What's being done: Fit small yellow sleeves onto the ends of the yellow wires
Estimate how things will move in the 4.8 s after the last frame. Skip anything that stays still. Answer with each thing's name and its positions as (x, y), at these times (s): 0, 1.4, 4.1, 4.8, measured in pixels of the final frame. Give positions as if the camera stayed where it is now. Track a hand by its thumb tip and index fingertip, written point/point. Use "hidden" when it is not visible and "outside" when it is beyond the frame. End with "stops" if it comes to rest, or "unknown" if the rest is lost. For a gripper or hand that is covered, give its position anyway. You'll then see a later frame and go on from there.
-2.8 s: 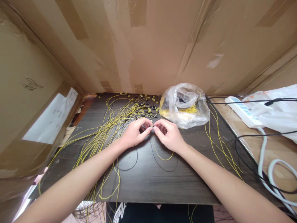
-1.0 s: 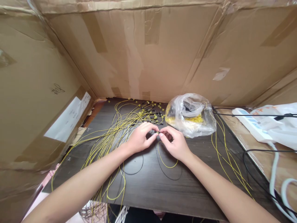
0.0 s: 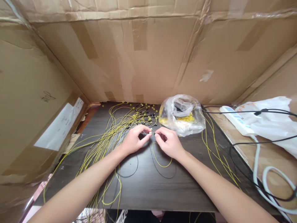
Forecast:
yellow wire with black connector: (151, 133) (142, 113) outside (224, 159)
left hand: (150, 135)/(150, 133) (146, 113)/(145, 102) unknown
right hand: (156, 134)/(155, 138) (146, 107)/(146, 118) unknown

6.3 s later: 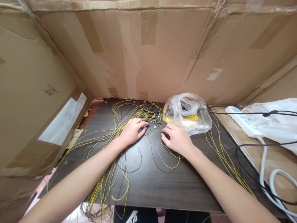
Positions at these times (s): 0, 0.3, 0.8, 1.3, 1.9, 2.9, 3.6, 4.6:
looped yellow and black wire: (168, 157) (168, 157) (166, 159) (164, 171) (161, 169) (160, 171) (161, 179) (161, 181)
small yellow sleeve: (155, 127) (155, 127) (155, 127) (155, 127) (155, 126) (156, 132) (155, 134) (156, 135)
left hand: (147, 128)/(149, 126) (147, 129)/(149, 127) (149, 129)/(149, 129) (152, 130)/(152, 132) (151, 132)/(153, 130) (150, 131)/(156, 127) (154, 135)/(157, 132) (153, 136)/(155, 134)
right hand: (163, 133)/(162, 132) (165, 131)/(167, 132) (167, 136)/(170, 141) (159, 149)/(161, 155) (159, 131)/(153, 125) (158, 134)/(155, 134) stops

